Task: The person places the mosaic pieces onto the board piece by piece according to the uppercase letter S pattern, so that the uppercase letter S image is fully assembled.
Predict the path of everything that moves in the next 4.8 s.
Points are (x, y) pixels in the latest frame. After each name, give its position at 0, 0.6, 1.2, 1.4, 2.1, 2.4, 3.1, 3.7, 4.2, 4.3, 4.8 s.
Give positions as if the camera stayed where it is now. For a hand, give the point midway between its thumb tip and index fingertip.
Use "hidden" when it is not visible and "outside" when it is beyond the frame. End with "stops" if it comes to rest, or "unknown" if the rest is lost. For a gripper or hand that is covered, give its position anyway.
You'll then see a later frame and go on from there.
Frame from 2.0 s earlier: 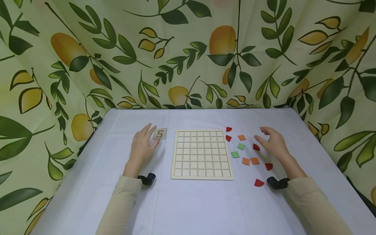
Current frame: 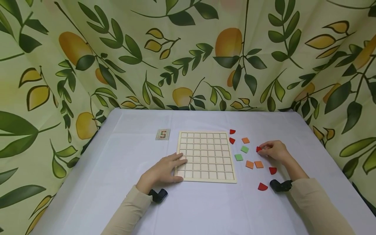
red quarter-circle tile: (258, 149) (253, 147) (247, 145) (245, 145) (236, 144) (232, 143) (224, 141) (218, 142) (214, 141) stops
right hand: (263, 151) (256, 148) (250, 146) (248, 146) (238, 145) (235, 145) (227, 144) (220, 143) (216, 142) (215, 142) (213, 142)

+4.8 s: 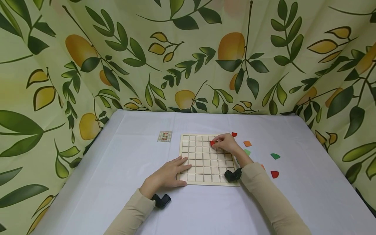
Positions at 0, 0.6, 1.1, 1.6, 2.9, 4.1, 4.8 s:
right hand: (214, 145) (214, 145) (214, 144) (218, 142) (241, 141) (252, 142) (252, 144)

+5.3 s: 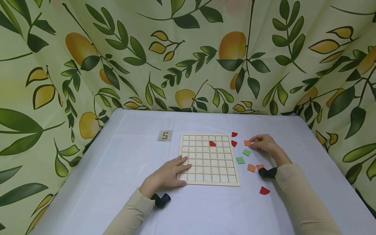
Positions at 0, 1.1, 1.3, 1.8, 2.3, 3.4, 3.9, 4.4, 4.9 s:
orange square tile: (247, 143) (246, 143) (246, 143) (242, 142) (239, 142) (232, 140) (228, 140) (223, 139) (219, 140)
right hand: (253, 144) (251, 144) (251, 144) (247, 143) (244, 143) (236, 142) (233, 142) (228, 141) (224, 142)

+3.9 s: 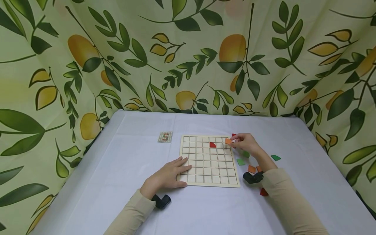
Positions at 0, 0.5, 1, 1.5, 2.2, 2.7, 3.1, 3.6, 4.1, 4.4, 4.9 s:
orange square tile: (229, 141) (224, 141) (219, 141) (216, 142) (211, 143) (209, 142) (207, 143) stops
right hand: (233, 143) (228, 142) (224, 143) (220, 144) (214, 144) (212, 144) (210, 144) (210, 145) (210, 146) (210, 145) (214, 142)

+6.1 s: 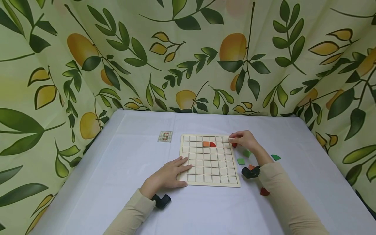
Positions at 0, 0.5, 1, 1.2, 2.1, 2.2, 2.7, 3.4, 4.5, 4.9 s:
red quarter-circle tile: (234, 145) (234, 145) (234, 145) (234, 145) (235, 145) (235, 145) (236, 145) (234, 144) (222, 146) (218, 145)
right hand: (232, 139) (236, 142) (238, 144) (237, 144) (238, 146) (238, 146) (239, 146) (238, 146) (226, 148) (221, 147)

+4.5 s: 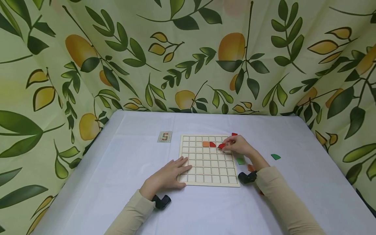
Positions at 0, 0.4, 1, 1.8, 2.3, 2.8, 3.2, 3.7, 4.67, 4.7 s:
red quarter-circle tile: (222, 146) (218, 145) (211, 144) (205, 143) (202, 143) (200, 143) stops
right hand: (225, 147) (221, 147) (215, 146) (208, 145) (204, 143) (203, 144) (202, 144) (202, 145) (205, 144) (205, 144)

